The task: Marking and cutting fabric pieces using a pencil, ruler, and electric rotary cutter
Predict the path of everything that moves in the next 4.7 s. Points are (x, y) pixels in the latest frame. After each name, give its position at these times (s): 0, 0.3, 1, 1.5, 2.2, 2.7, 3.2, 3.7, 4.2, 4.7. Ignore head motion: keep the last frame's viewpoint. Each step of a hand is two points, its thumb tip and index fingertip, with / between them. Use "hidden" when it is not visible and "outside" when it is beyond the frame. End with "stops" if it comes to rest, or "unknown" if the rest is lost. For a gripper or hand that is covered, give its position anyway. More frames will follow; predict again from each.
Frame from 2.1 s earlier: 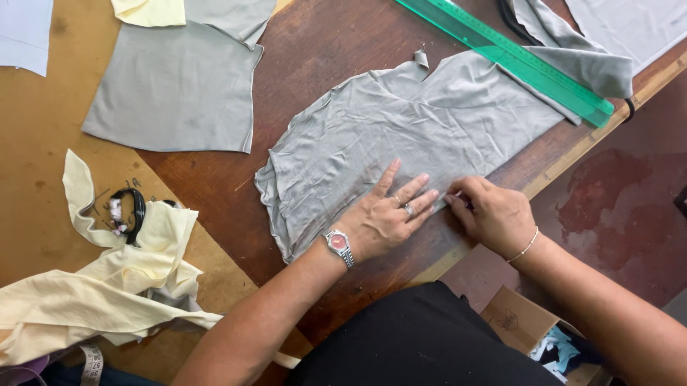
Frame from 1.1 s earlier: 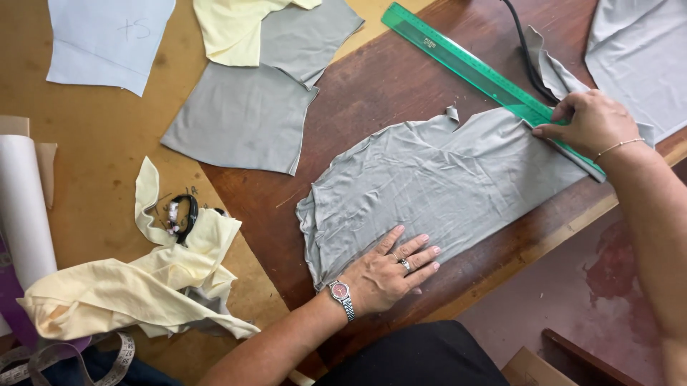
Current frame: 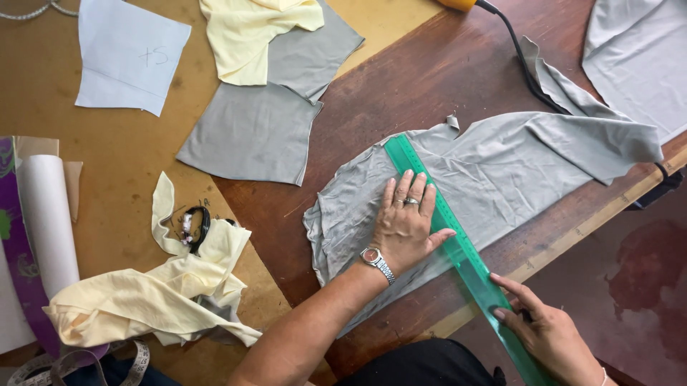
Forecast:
green transparent ruler: (464, 257) (460, 250) (453, 243) (454, 243) (471, 227) (470, 227) (469, 228) (449, 226) (430, 215) (436, 217)
short dark blue pencil: (526, 315) (521, 323) (518, 324) (530, 330) (556, 311) (553, 318) (531, 266) (432, 159) (417, 147) (417, 148)
left hand: (456, 232)/(434, 185) (452, 231)/(428, 183) (450, 234)/(426, 183) (452, 246)/(426, 182) (457, 245)/(426, 181) (457, 245)/(425, 180) (458, 248)/(426, 182) (454, 248)/(425, 184) stops
right hand: (498, 315)/(494, 276) (499, 328)/(493, 283) (498, 324)/(492, 283) (506, 328)/(509, 288) (541, 308)/(532, 303) (532, 312)/(530, 312) (533, 272)/(539, 269) (439, 172)/(432, 150) (422, 157)/(416, 139) (420, 159)/(411, 140)

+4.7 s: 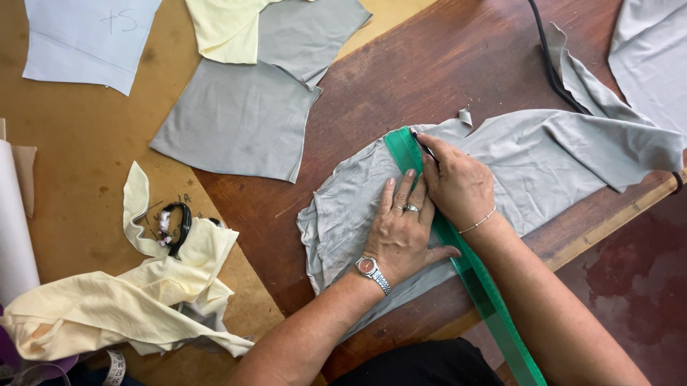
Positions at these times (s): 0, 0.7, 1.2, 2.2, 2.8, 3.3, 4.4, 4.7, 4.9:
green transparent ruler: (465, 255) (466, 261) (463, 256) (462, 262) (284, 186) (260, 217) (253, 203) stops
short dark blue pencil: (424, 146) (484, 259) (537, 286) (531, 289) (510, 301) (447, 308) (424, 273) (408, 172) (410, 151)
left hand: (458, 254)/(432, 188) (459, 257)/(431, 188) (460, 256)/(431, 189) (441, 233)/(430, 189) (376, 259)/(355, 212) (353, 172)/(340, 170) (349, 155)/(344, 155) stops
right hand: (427, 158)/(419, 137) (486, 275)/(480, 252) (549, 304)/(547, 285) (486, 329)/(515, 300) (463, 354)/(493, 319) (440, 319)/(451, 307) (421, 277)/(414, 265) (412, 180)/(411, 166) (409, 155)/(412, 148)

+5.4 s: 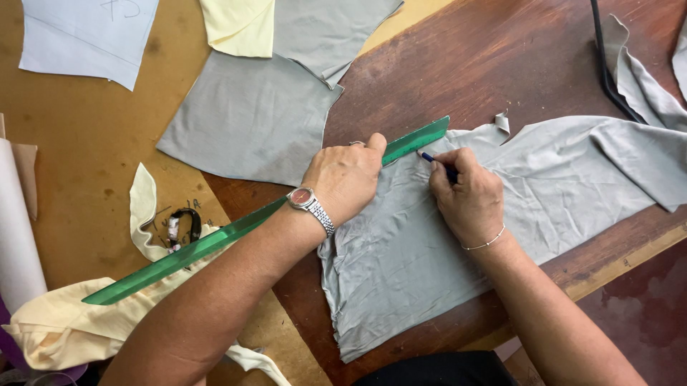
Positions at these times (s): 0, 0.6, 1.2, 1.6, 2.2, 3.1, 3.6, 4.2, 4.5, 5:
green transparent ruler: (270, 211) (266, 211) (351, 339) (359, 347) (356, 347) (356, 345) (376, 362) (503, 307) (479, 314) (463, 279)
short dark blue pencil: (439, 164) (470, 167) (585, 306) (536, 313) (523, 309) (504, 303) (574, 336) outside (538, 379) (527, 362)
left hand: (366, 162)/(368, 161) (363, 164)/(366, 160) (421, 301)/(423, 305) (446, 307)/(436, 301) (448, 304)/(436, 298) (444, 303)/(434, 295) (473, 323)/(457, 318) (498, 255)/(466, 235) (449, 250)/(432, 214) (456, 245)/(440, 206)
right hand: (437, 167)/(440, 161) (473, 167)/(474, 157) (587, 303)/(582, 298) (524, 309)/(531, 301) (513, 305)/(518, 297) (494, 295)/(500, 292) (566, 339)/(554, 322) outside/(557, 383) outside/(527, 376) (501, 379)/(512, 350)

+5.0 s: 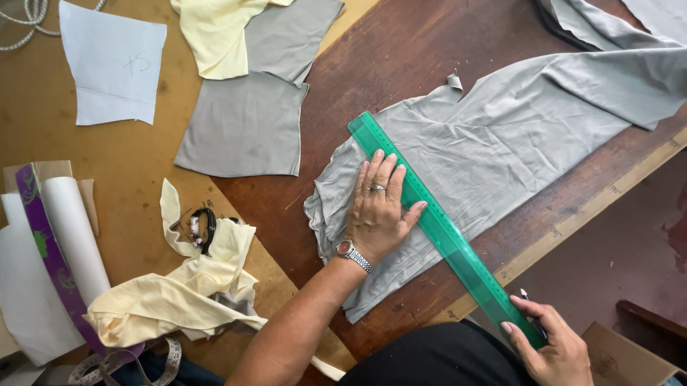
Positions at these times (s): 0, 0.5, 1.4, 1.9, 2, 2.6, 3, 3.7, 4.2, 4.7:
green transparent ruler: (445, 234) (438, 225) (442, 229) (443, 230) (442, 229) (437, 221) (453, 241) (449, 245) (451, 248) (393, 311)
short dark blue pencil: (530, 308) (531, 314) (532, 304) (532, 306) (531, 305) (532, 301) (440, 179) (403, 144) (566, 303) (558, 302)
left hand: (426, 200)/(403, 168) (446, 237)/(404, 166) (444, 242)/(403, 166) (445, 242)/(403, 166) (445, 242)/(403, 166) (447, 243)/(405, 165) (443, 245)/(404, 168) (440, 244)/(403, 168) (445, 243)/(402, 170) (384, 304)/(400, 292)
right hand: (506, 327)/(514, 299) (505, 330)/(512, 301) (509, 330)/(515, 300) (507, 328)/(514, 297) (506, 329)/(514, 297) (509, 329)/(515, 299) (436, 184)/(439, 169) (405, 154)/(407, 143) (573, 319)/(554, 296) (556, 340)/(538, 307)

